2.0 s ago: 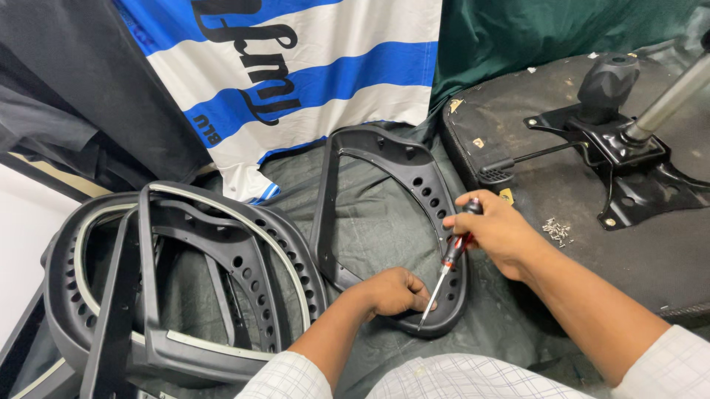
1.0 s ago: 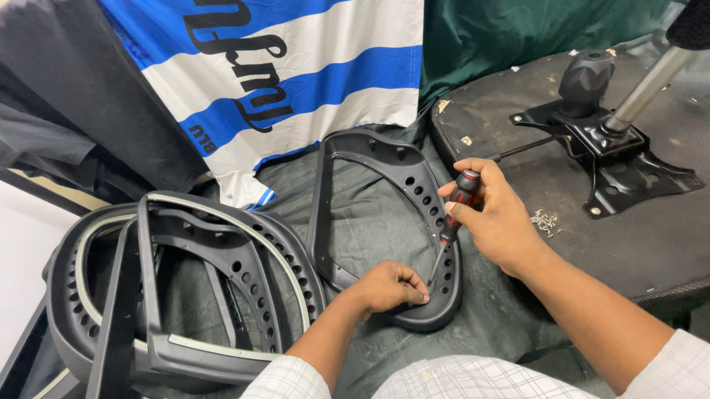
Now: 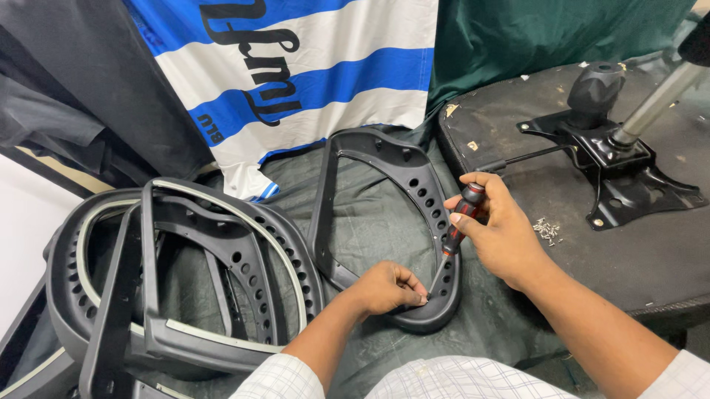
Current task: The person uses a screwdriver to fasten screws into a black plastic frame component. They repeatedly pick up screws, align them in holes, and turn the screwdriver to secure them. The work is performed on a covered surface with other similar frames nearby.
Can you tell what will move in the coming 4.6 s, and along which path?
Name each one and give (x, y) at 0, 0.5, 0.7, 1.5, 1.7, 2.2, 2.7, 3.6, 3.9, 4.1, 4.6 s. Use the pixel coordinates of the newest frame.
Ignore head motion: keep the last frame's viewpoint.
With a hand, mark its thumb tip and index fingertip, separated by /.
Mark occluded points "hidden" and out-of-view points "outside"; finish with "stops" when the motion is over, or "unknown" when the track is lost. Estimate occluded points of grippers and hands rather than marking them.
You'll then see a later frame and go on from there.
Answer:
red and black screwdriver: (454, 238) (451, 240) (451, 238) (456, 239) (458, 238) (458, 238) (453, 240) (420, 258) (418, 255) (412, 258) (411, 259)
black plastic armrest frame: (418, 195) (419, 194) (418, 194) (421, 194) (419, 196) (419, 196) (419, 194) (418, 190) (412, 182) (417, 188) (416, 188)
right hand: (455, 218)/(462, 182) (452, 222)/(457, 184) (452, 222)/(455, 184) (460, 218)/(464, 182) (462, 218)/(467, 182) (463, 219)/(466, 182) (454, 225)/(457, 188) (419, 253)/(387, 217) (412, 231)/(381, 209) (406, 237)/(385, 225) (397, 233)/(386, 216)

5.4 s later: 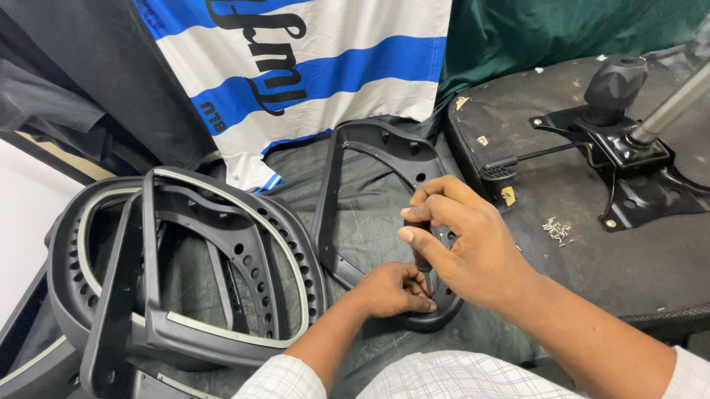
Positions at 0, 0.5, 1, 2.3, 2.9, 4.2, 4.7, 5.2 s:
red and black screwdriver: (422, 258) (419, 260) (416, 254) (400, 245) (407, 260) (405, 238) (406, 253) (410, 261)
left hand: (434, 311)/(424, 298) (443, 332)/(413, 314) (446, 330)/(418, 306) (441, 333)/(413, 315) (442, 332)/(410, 319) stops
right hand: (412, 237)/(412, 221) (409, 237)/(408, 220) (412, 237)/(405, 215) (395, 254)/(387, 219) (403, 243)/(388, 218) (405, 245)/(393, 214) (408, 247)/(390, 218) (400, 245)/(389, 211)

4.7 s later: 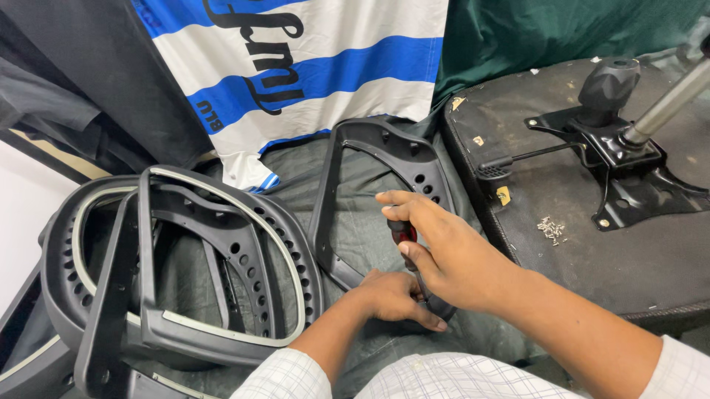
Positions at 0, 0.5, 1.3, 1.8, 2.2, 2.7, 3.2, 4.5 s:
red and black screwdriver: (407, 250) (411, 259) (403, 262) (406, 262) (401, 264) (400, 250) (392, 256) (404, 261)
left hand: (441, 331)/(404, 319) (441, 331)/(407, 317) (440, 332)/(413, 312) (439, 333)/(410, 314) (440, 333)/(418, 303) (438, 336)/(410, 318) (437, 335)/(424, 307) (440, 332)/(419, 311)
right hand: (409, 245)/(392, 215) (401, 243)/(390, 209) (399, 246)/(383, 220) (396, 245)/(388, 224) (395, 240)/(368, 221) (395, 248)/(378, 212) (393, 264)/(373, 238) (396, 251)/(389, 219)

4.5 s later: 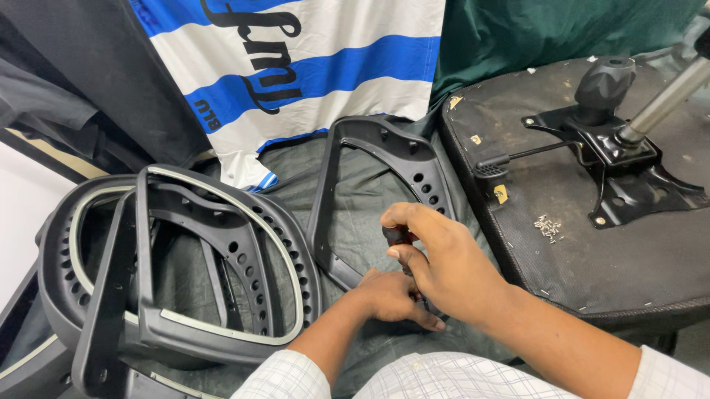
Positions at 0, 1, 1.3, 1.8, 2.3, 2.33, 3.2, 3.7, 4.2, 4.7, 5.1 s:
red and black screwdriver: (404, 262) (410, 257) (400, 243) (394, 246) (397, 249) (397, 249) (399, 251) (404, 262) (402, 262) (402, 258) (404, 255)
left hand: (440, 332)/(419, 312) (441, 334)/(417, 305) (441, 335)/(414, 315) (438, 339)/(430, 312) (435, 338)/(433, 312) (436, 337)/(432, 312) (442, 336)/(423, 309) (441, 334)/(411, 316) (441, 334)/(417, 308) (441, 334)/(420, 307) (440, 335)/(414, 312)
right hand: (396, 252)/(389, 220) (412, 246)/(380, 214) (398, 254)/(380, 218) (389, 258)/(384, 231) (392, 259)/(383, 229) (391, 260)/(383, 229) (396, 261)/(384, 231) (401, 253)/(388, 226) (399, 265)/(384, 241) (397, 250)/(386, 222) (393, 245)/(391, 213)

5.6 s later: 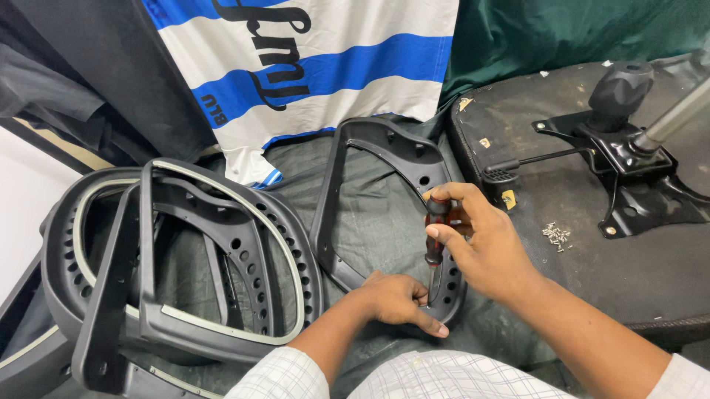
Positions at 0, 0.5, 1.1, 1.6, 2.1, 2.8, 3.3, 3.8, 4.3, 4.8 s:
red and black screwdriver: (434, 250) (402, 278) (405, 270) (498, 277) (497, 318) (486, 272) (476, 254) (482, 308) (578, 319) (585, 316)
black plastic armrest frame: (423, 182) (419, 192) (420, 194) (419, 197) (419, 191) (380, 187) (385, 186) (399, 185) stops
small silver screw: (428, 305) hidden hidden (432, 247) stops
left hand: (442, 337)/(410, 321) (438, 339)/(421, 314) (440, 340)/(418, 314) (433, 332)/(416, 309) (321, 225)/(305, 210) (297, 251)/(272, 235) (302, 232)/(291, 222) (385, 248)/(384, 233) (507, 256)/(513, 242) (510, 263)/(524, 242)
right hand: (433, 230)/(435, 197) (395, 272)/(379, 238) (402, 259)/(397, 227) (494, 213)/(496, 203) (444, 263)/(458, 269) (432, 229)/(444, 219) (432, 202)/(444, 196) (450, 246)/(450, 252) (541, 241)/(538, 238) (534, 239)/(535, 236)

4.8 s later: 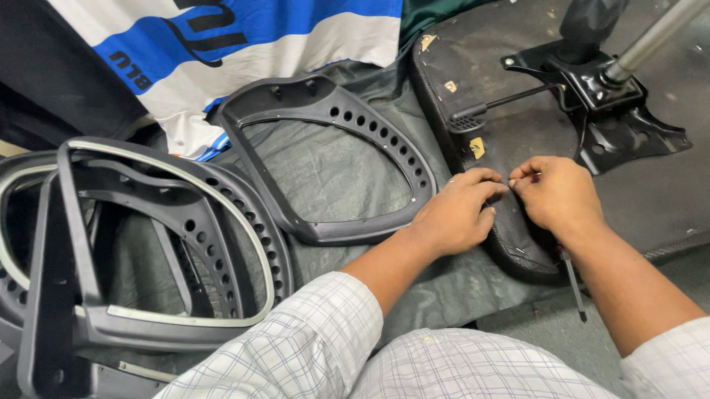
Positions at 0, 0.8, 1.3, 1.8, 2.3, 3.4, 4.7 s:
red and black screwdriver: (565, 255) (449, 249) (428, 240) (418, 232) (418, 227) (388, 210) (370, 179)
black plastic armrest frame: (369, 129) (356, 143) (357, 143) (358, 141) stops
small silver screw: (510, 183) (389, 201) (358, 225) stops
left hand: (491, 210)/(505, 186) (342, 236)/(348, 225) (352, 238)/(353, 231) (346, 233)/(355, 229) (348, 235)/(354, 232) (347, 231)/(353, 229) (350, 225)/(351, 227)
right hand: (516, 182)/(517, 178) (392, 202)/(388, 204) (365, 222)/(365, 221) (355, 227)/(359, 229) (357, 228)/(359, 228) (353, 175)/(350, 163) (373, 142)/(382, 126)

